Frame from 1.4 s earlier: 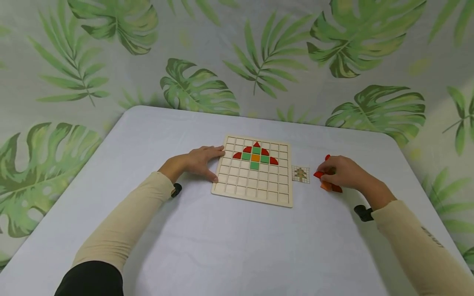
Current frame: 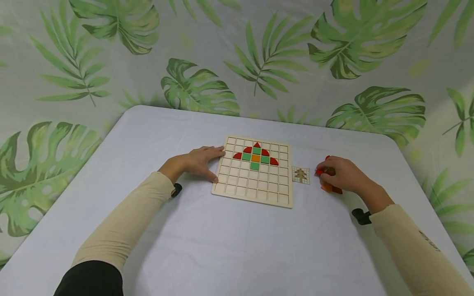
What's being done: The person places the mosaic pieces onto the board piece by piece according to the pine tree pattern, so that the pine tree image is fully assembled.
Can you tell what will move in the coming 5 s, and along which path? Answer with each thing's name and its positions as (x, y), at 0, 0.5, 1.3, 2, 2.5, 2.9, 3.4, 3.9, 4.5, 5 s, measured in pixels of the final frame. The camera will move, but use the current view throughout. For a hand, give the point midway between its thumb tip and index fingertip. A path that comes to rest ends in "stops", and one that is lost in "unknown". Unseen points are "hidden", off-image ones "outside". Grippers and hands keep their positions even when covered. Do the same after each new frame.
red curved mosaic piece: (319, 173) (317, 168) (297, 162) (254, 163) (246, 166) stops
right hand: (321, 173) (319, 169) (299, 163) (256, 164) (249, 168) (249, 168) (248, 167) (248, 167) (264, 161) (301, 163)

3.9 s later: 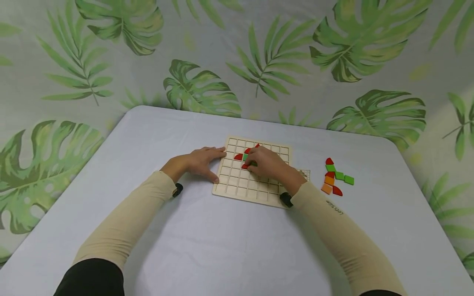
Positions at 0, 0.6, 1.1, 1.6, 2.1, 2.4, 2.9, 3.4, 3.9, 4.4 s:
right hand: (249, 168) (265, 162) (302, 164) (332, 184) (337, 191) (338, 192) (337, 192) (341, 192) (338, 191) (340, 187)

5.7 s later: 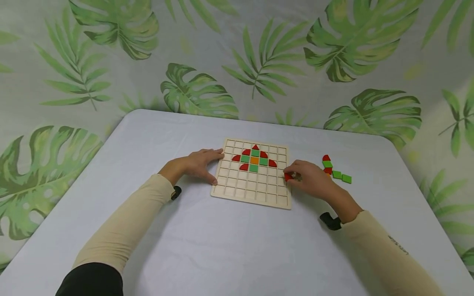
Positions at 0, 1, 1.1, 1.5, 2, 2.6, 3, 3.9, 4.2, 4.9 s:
red curved mosaic piece: (288, 177) (263, 172) stops
right hand: (288, 178) (268, 172) (267, 173) (266, 173) (267, 172) (265, 170) (265, 169) (291, 161) (310, 166) (329, 175)

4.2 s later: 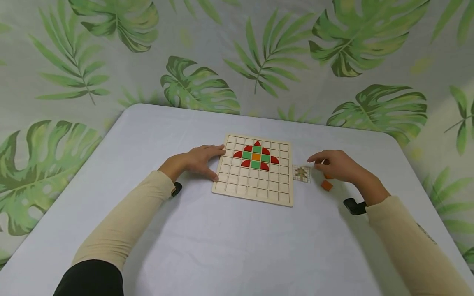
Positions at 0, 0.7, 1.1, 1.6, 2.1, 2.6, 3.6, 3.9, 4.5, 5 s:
orange square mosaic piece: (328, 176) (328, 174) (327, 173) (327, 174) (322, 176) (301, 183) (255, 176) stops
right hand: (312, 164) (332, 173) (328, 175) (329, 174) (323, 176) (303, 183) (257, 177) stops

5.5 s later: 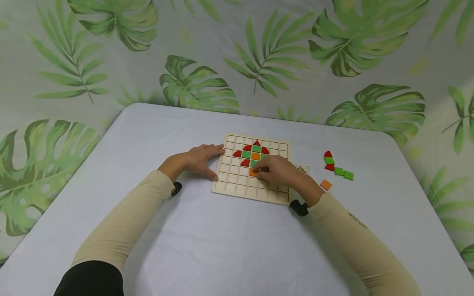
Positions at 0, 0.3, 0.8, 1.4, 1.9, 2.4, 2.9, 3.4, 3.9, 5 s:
green square mosaic piece: (348, 175) (348, 175) (348, 175) (348, 174) (349, 175) (352, 175) (356, 171) (344, 167) (315, 170) (267, 179)
right hand: (258, 173) (273, 171) (334, 166) (344, 172) (348, 175) (352, 176) (355, 172) (345, 167) (316, 173) (270, 179)

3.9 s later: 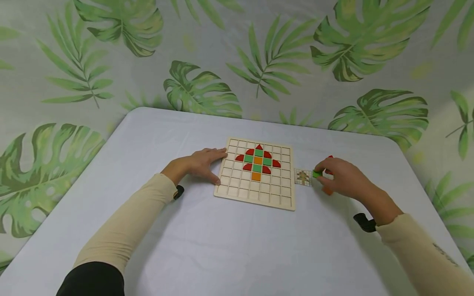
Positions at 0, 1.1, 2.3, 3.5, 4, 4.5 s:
green square mosaic piece: (317, 174) (269, 182) (265, 179) stops
right hand: (318, 177) (272, 183) (268, 179) (348, 170) (345, 176) (345, 176)

